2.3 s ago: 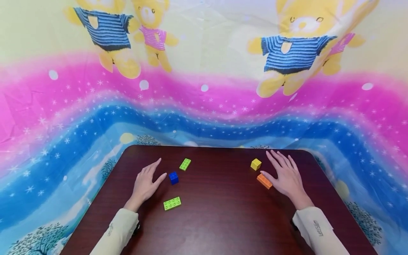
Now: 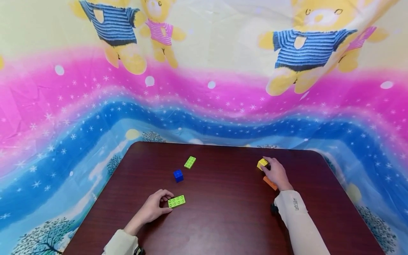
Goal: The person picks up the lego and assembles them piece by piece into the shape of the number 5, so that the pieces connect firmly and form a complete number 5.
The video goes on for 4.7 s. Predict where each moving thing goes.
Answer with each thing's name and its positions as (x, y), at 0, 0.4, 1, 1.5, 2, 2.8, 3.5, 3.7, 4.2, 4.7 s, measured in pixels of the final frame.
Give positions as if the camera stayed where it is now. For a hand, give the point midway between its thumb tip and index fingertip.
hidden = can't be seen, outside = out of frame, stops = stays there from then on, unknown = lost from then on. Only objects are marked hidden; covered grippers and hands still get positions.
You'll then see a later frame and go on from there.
lime green flat lego plate: (177, 201) (177, 201) (177, 201) (190, 197) (211, 199) (223, 207) stops
left hand: (175, 204) (175, 204) (175, 205) (188, 200) (210, 202) (221, 207) stops

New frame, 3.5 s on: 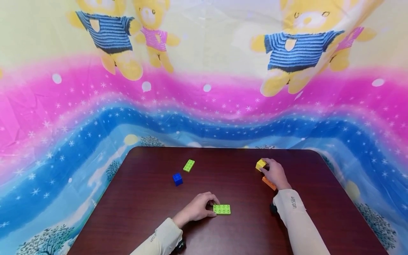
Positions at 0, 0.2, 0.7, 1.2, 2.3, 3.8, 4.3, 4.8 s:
yellow square lego brick: (261, 165) (261, 165) (259, 163) (253, 167) (235, 195) (227, 205) stops
right hand: (264, 164) (264, 164) (262, 163) (256, 166) (237, 196) (227, 206) stops

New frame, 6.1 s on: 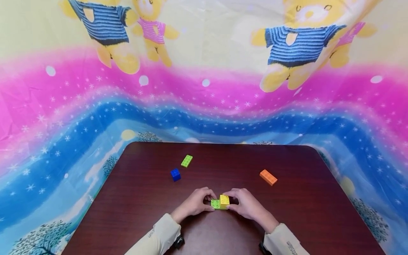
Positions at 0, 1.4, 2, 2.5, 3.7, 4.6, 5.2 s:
right hand: (226, 203) (225, 204) (225, 204) (225, 204) (226, 205) (272, 172) (275, 179)

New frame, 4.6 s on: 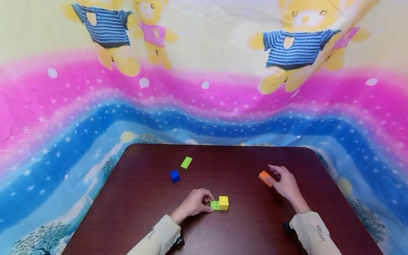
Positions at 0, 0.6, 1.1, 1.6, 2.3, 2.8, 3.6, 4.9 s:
orange long lego brick: (266, 178) (267, 178) (267, 179) (264, 178) (247, 180) (231, 187) (221, 196) (219, 197)
right hand: (270, 173) (273, 180) (273, 182) (270, 182) (253, 183) (237, 191) (226, 199) (225, 200)

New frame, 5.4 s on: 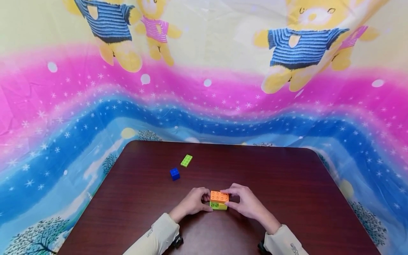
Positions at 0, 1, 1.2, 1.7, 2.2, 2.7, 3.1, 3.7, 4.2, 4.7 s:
left hand: (214, 207) (213, 207) (214, 207) (214, 207) (214, 207) (214, 208) (214, 205) (200, 174) (184, 163) (181, 169)

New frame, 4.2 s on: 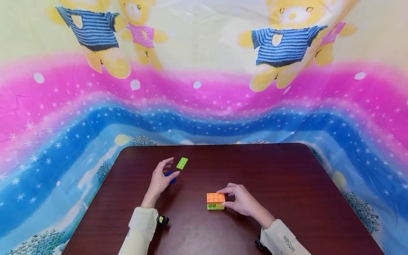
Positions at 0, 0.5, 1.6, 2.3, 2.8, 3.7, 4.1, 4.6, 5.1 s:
blue square lego brick: (171, 177) (171, 177) (171, 176) (176, 174) (180, 174) (195, 179) (203, 185) (210, 191) (211, 193)
left hand: (178, 165) (176, 171) (175, 176) (181, 175) (186, 174) (201, 179) (210, 186) (217, 192) (217, 195)

